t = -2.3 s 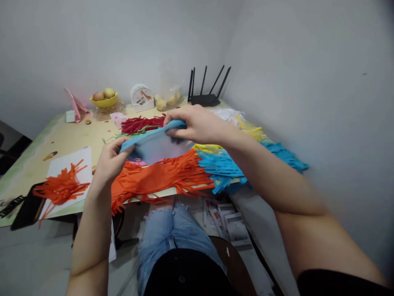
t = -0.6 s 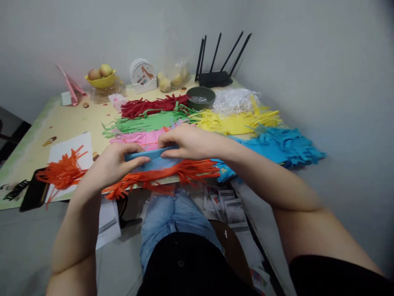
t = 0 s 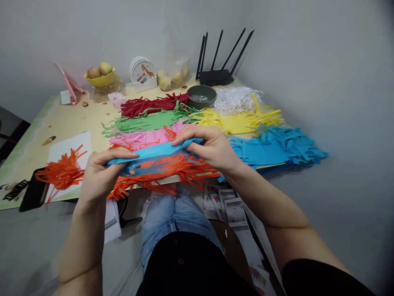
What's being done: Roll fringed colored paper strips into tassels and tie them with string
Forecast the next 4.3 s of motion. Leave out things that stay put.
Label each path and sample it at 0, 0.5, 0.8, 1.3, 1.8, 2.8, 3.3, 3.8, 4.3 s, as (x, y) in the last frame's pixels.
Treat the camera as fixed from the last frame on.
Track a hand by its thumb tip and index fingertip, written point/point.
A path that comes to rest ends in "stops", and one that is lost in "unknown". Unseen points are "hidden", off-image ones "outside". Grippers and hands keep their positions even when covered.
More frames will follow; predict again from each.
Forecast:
blue fringed paper strip: (155, 152) (157, 154) (157, 155) (157, 157) (155, 155) (157, 153) (156, 156) (159, 165) (155, 156)
left hand: (132, 159)/(135, 157) (133, 166)/(140, 166) (144, 162)/(141, 153) (147, 161)/(140, 168) (148, 160)/(145, 172) (145, 161)/(144, 155) (140, 161)/(142, 158) (154, 168)/(160, 165) (148, 159)/(155, 155)
right hand: (181, 145)/(175, 149) (186, 144)/(184, 152) (176, 150)/(171, 144) (167, 157)/(166, 149) (164, 153)/(168, 155) (173, 149)/(166, 146) (172, 155)/(165, 155) (177, 166)/(166, 170) (154, 160)/(156, 165)

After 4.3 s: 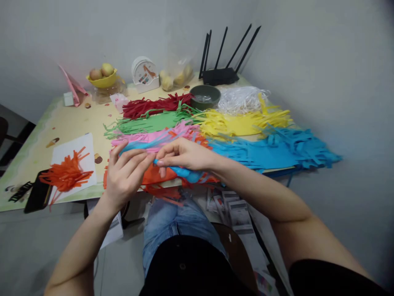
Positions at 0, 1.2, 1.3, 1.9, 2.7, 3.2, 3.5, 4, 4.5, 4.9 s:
blue fringed paper strip: (156, 162) (138, 149) (136, 148) (147, 143) (147, 169) (148, 172) (148, 172) (143, 171) (71, 158) (56, 168)

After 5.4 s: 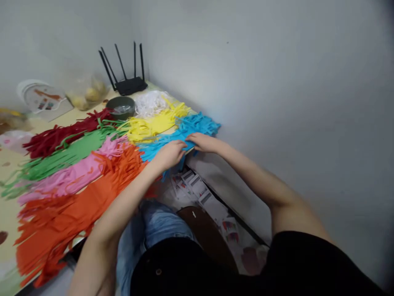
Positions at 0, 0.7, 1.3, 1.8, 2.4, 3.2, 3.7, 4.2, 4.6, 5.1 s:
blue fringed paper strip: hidden (186, 137) (188, 134) (189, 133) (183, 134) (132, 159) (47, 200) (35, 194) (46, 206) (50, 201)
left hand: (181, 152)/(184, 149) (190, 143)/(186, 142) (190, 141)/(187, 141) (188, 140)/(187, 140) (181, 135)/(181, 136) unknown
right hand: (193, 147)/(184, 142) (198, 139)/(196, 138) (197, 138)/(194, 138) (197, 138)/(196, 137) (190, 139)/(187, 140) (191, 137)/(194, 139) (57, 209)/(56, 197) (50, 195)/(56, 183) (82, 179)/(77, 187) (62, 191)/(51, 185)

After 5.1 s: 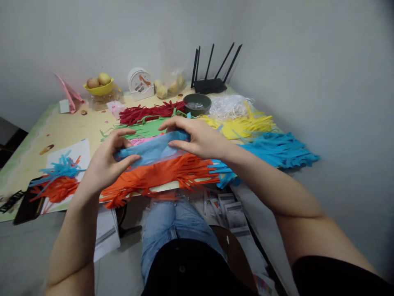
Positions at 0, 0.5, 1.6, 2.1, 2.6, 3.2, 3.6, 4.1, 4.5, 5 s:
blue fringed paper strip: (154, 148) (154, 144) (155, 153) (154, 153) (155, 153) (157, 158) (160, 161) (155, 148) (158, 139) (130, 127)
left hand: (141, 156)/(136, 147) (133, 150)/(132, 149) (139, 159)/(133, 158) (133, 159)/(135, 163) (140, 159)/(136, 161) (141, 166)/(142, 169) (155, 162)/(156, 164) (145, 148)/(153, 146) (145, 128)/(149, 127) (123, 102)/(123, 108)
right hand: (169, 144)/(162, 136) (174, 140)/(170, 139) (172, 148)/(172, 146) (172, 149)/(167, 152) (172, 148)/(169, 149) (175, 159)/(170, 161) (176, 162)/(167, 166) (152, 151)/(152, 152) (146, 124)/(149, 126) (191, 90)/(190, 92)

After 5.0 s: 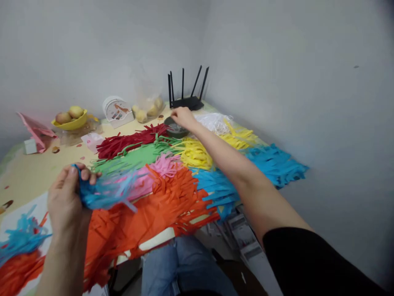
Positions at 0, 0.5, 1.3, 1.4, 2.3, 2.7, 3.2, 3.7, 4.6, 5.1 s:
blue fringed paper strip: (98, 192) (122, 185) (124, 205) (123, 211) (122, 239) (120, 247) (124, 249) (113, 240) (19, 237) (30, 232)
left hand: (85, 163)/(87, 169) (117, 164)/(114, 165) (124, 192)/(123, 193) (124, 198)/(123, 198) (120, 227)/(118, 218) (119, 228)/(117, 226) (116, 236)/(112, 231) (93, 233)/(88, 230) (52, 228)/(43, 238) (143, 198)/(146, 191)

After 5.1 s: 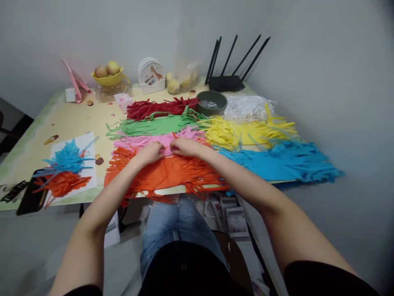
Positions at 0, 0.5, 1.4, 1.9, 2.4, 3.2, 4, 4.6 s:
dark red paper tassel: hidden hidden (149, 106) hidden hidden (75, 141) stops
left hand: (163, 155)/(166, 151) (163, 151)/(162, 150) (158, 106)/(160, 105) unknown
right hand: (175, 152)/(171, 151) (176, 149)/(173, 149) (174, 111)/(173, 109) (176, 112)/(175, 113) (175, 114)/(176, 113) (177, 112)/(175, 110) (176, 112)/(175, 108) (166, 111)/(165, 111)

